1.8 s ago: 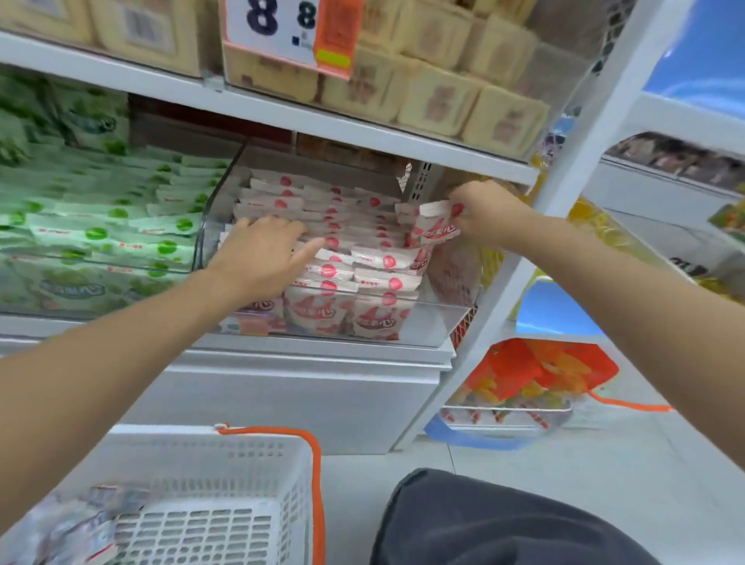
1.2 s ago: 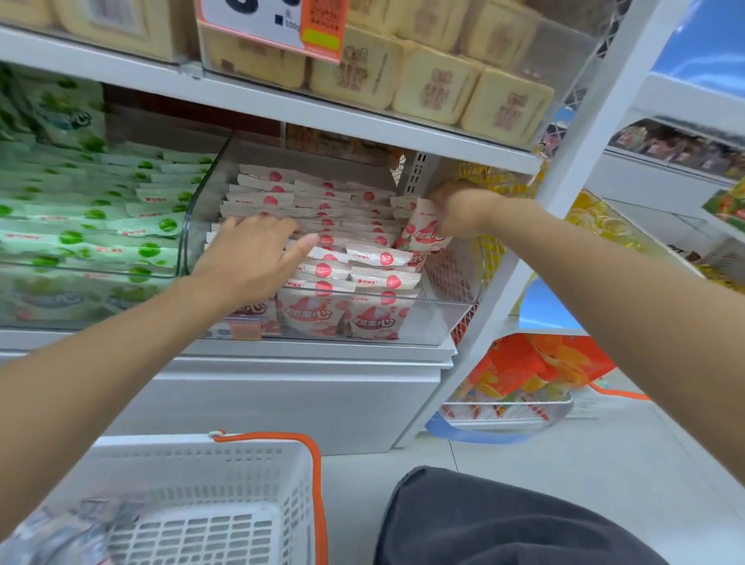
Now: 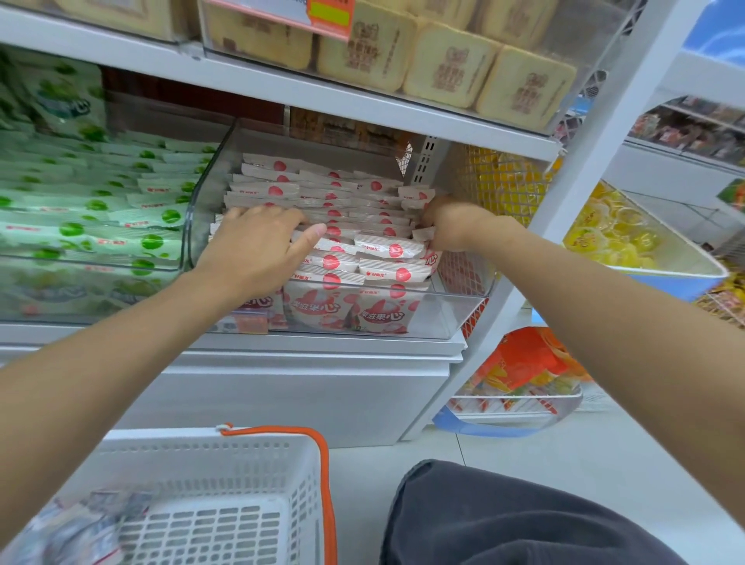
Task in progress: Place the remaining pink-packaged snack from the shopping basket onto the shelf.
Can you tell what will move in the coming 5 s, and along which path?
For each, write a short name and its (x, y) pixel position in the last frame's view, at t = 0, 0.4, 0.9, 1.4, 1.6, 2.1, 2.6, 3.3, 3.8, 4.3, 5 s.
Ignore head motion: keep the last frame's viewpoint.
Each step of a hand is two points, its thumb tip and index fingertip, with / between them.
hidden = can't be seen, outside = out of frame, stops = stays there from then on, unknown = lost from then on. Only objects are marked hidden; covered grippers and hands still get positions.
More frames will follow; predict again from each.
pink and white snack packet: hidden hidden hidden hidden hidden (146, 542) (243, 459) (461, 212) (452, 220) (435, 254) (438, 260)
left hand: (323, 224)/(308, 227) (321, 226)/(308, 216) (172, 479)/(172, 491) outside outside (162, 509)/(153, 506) (249, 467)/(240, 451) (302, 240)/(289, 226) (309, 242)/(294, 222) stops
right hand: (437, 239)/(432, 233) (444, 226)/(427, 215) (241, 462)/(227, 462) (235, 557)/(221, 560) (228, 554)/(210, 555) (177, 563)/(183, 487) (273, 425)/(277, 419) (471, 210)/(469, 200) (461, 207)/(448, 200) (441, 257)/(429, 251) (449, 230)/(435, 224)

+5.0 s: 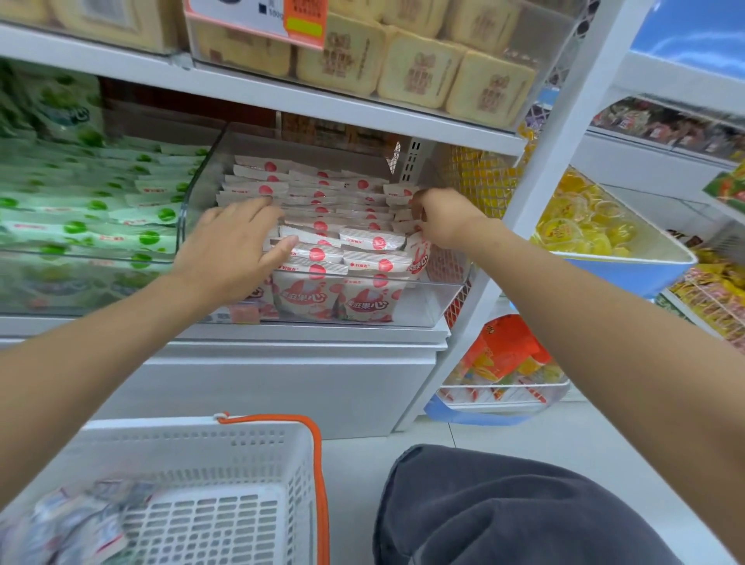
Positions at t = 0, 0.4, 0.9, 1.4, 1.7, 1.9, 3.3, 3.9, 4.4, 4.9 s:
pink and white snack packet: hidden hidden hidden hidden (179, 510) (223, 485) (430, 234) (421, 255) (420, 268) (415, 266)
left hand: (294, 236)/(284, 218) (231, 354)/(228, 360) outside outside (166, 516)/(183, 517) (178, 485)/(196, 486) (342, 251)/(346, 238) stops
right hand: (430, 224)/(417, 219) (291, 327)/(281, 333) (224, 550)/(213, 560) (214, 560)/(205, 556) (152, 562)/(164, 496) (214, 500)/(204, 494) (455, 218)/(449, 222) (426, 255)/(416, 243) (423, 260)/(431, 256) (415, 266)/(411, 274)

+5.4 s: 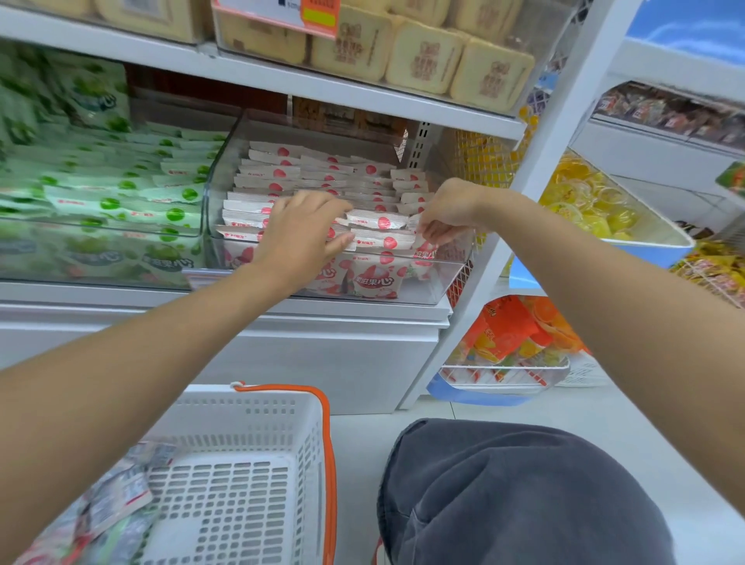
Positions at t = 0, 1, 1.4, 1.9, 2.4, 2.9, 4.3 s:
pink and white snack packet: hidden hidden (142, 548) (254, 437) (407, 205) (435, 229) (429, 258)
left hand: (353, 231)/(351, 207) outside (146, 529)/(144, 523) (230, 436)/(232, 441) (300, 210)/(308, 197) (323, 228)/(314, 224) (372, 226)/(378, 227)
right hand: (422, 229)/(422, 237) (228, 500)/(240, 505) (173, 512)/(181, 473) (256, 425)/(250, 429) (423, 203)/(432, 208) (450, 212)/(448, 215) (439, 251)/(444, 240)

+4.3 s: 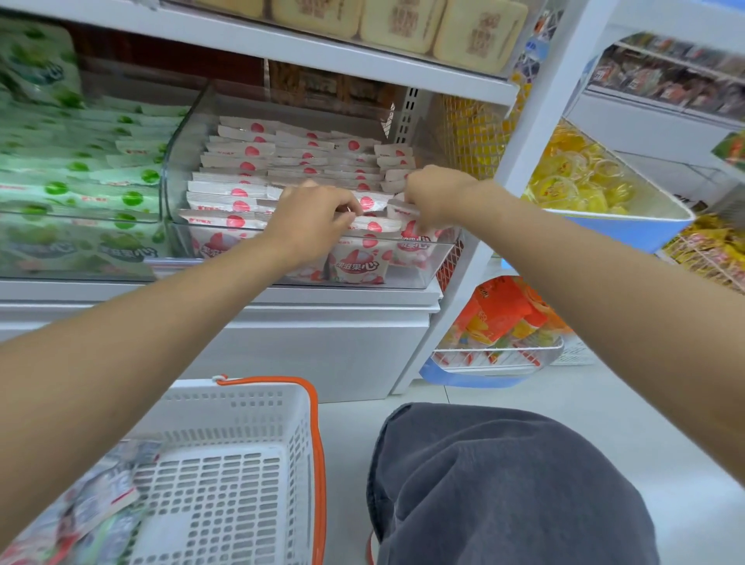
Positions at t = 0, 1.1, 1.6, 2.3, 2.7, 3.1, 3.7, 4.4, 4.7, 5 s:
pink and white snack packet: (416, 239) (411, 244) (412, 243) (402, 256) (402, 256) (402, 256) (402, 256) hidden hidden hidden
pink and white snack packet: hidden hidden hidden hidden hidden hidden (236, 426) (364, 255) (367, 242) (433, 167)
left hand: (353, 205)/(360, 206) (354, 209)/(359, 208) (351, 212)/(355, 194) (77, 504)/(72, 521) outside outside (203, 408)/(207, 418) (352, 258)/(319, 281) (352, 250)/(336, 269) (338, 218)/(339, 204)
right hand: (426, 232)/(431, 219) (418, 237)/(422, 220) (430, 219)/(425, 214) (200, 462)/(187, 462) (198, 527)/(190, 528) (202, 521)/(191, 525) (240, 404)/(243, 410) (363, 237)/(363, 249) (364, 231)/(362, 237) (437, 172)/(440, 165)

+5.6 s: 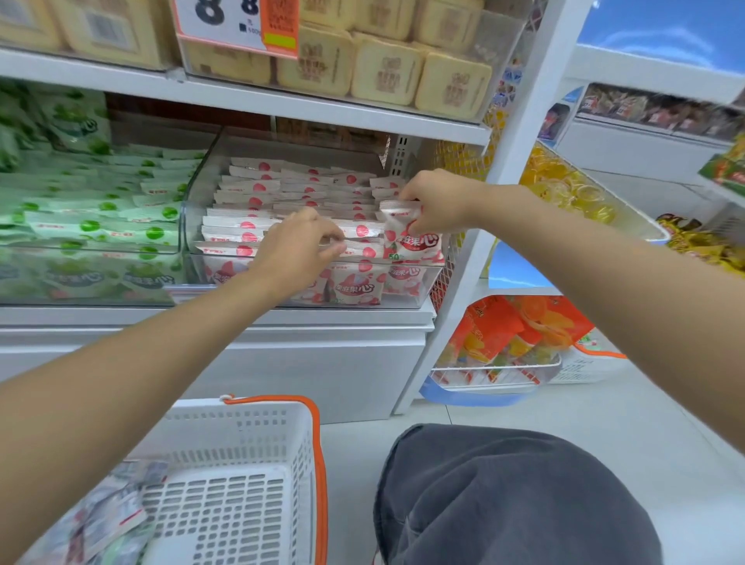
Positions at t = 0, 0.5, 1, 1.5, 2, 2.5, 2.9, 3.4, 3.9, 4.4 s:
pink and white snack packet: (413, 232) (421, 246) (412, 271) (410, 274) (408, 279) (406, 282) (406, 282) hidden hidden hidden
left hand: (344, 242)/(342, 234) (334, 234)/(335, 245) (335, 236)/(336, 246) (337, 236)/(335, 244) (335, 237)/(335, 244) (330, 234)/(331, 229) (220, 406)/(224, 406) outside/(85, 513) outside/(32, 525) outside
right hand: (410, 234)/(425, 221) (417, 253)/(427, 239) (409, 263)/(419, 251) (409, 262)/(418, 247) (414, 258)/(412, 262) (406, 251)/(397, 244) (274, 397)/(265, 397) (212, 508)/(203, 512) (198, 512)/(190, 520) (212, 513)/(205, 521)

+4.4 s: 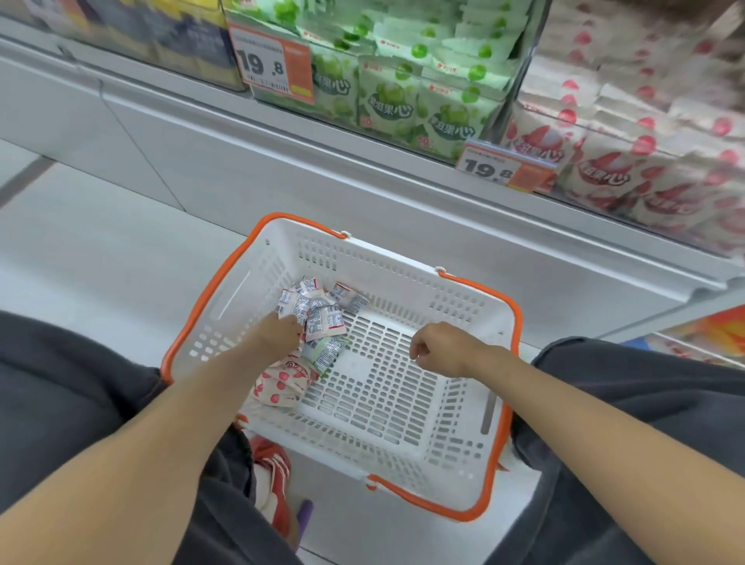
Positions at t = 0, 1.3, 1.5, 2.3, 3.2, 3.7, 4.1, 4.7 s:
left hand: (276, 348)/(286, 343) outside/(492, 23) outside/(487, 24) outside/(489, 26) (345, 270)/(346, 273) (282, 356)/(294, 335) (348, 312)/(347, 316) (451, 156)/(428, 185)
right hand: (419, 356)/(410, 359) outside outside outside (420, 288)/(411, 288) (399, 358)/(398, 363) (402, 315)/(392, 310) (447, 208)/(456, 205)

